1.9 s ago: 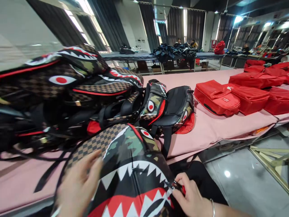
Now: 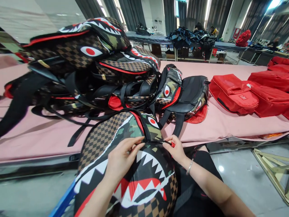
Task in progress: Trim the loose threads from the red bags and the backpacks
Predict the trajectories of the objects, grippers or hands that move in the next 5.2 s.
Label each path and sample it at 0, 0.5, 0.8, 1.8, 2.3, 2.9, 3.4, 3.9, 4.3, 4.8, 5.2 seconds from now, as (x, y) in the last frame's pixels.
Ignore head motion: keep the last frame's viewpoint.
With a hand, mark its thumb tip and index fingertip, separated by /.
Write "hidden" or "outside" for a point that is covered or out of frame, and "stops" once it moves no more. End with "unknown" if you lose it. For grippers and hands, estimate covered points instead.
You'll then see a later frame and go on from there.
checkered shark-mouth backpack: (129, 166) (130, 167) (130, 167) (121, 181) (131, 177) (154, 146) (167, 132) (168, 132) stops
red-handled thread snips: (168, 143) (161, 145) (162, 146) (171, 150) (194, 151) (218, 152) (221, 146) (212, 139) (215, 137) (215, 141) (212, 140)
left hand: (143, 146)/(143, 142) (138, 137)/(136, 142) (139, 141)/(140, 137) (75, 176)/(97, 170) outside (177, 158)/(178, 152) (207, 133)/(202, 135) (205, 131)/(200, 134) (202, 125)/(198, 126) (208, 134)/(205, 136) (207, 131)/(203, 133)
right hand: (163, 144)/(166, 142) (157, 147)/(159, 145) (155, 149)/(158, 145) (166, 151)/(167, 149) unknown

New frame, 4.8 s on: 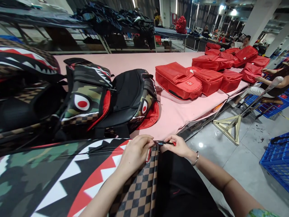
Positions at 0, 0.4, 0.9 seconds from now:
checkered shark-mouth backpack: (77, 178) (72, 181) (65, 187)
red-handled thread snips: (167, 143) (162, 144) (166, 161)
left hand: (153, 143)/(153, 144) (149, 140)/(149, 143) (138, 171)/(147, 164)
right hand: (163, 147)/(165, 144) (157, 148)/(159, 146) (165, 169)/(163, 161)

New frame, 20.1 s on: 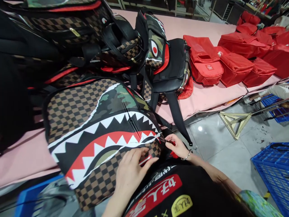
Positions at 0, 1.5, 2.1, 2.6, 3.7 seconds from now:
checkered shark-mouth backpack: (103, 137) (106, 140) (106, 136) (117, 129) (110, 131)
red-handled thread snips: (168, 142) (159, 160) (169, 151) (184, 146) (178, 138)
left hand: (153, 156)/(147, 153) (147, 157)/(145, 162) (126, 181)/(125, 166) (164, 137)/(164, 132) (148, 124)/(146, 125)
right hand: (166, 144)/(166, 141) (160, 164)/(160, 160) (168, 146)/(166, 146) (180, 146)/(181, 144) (177, 142)/(177, 136)

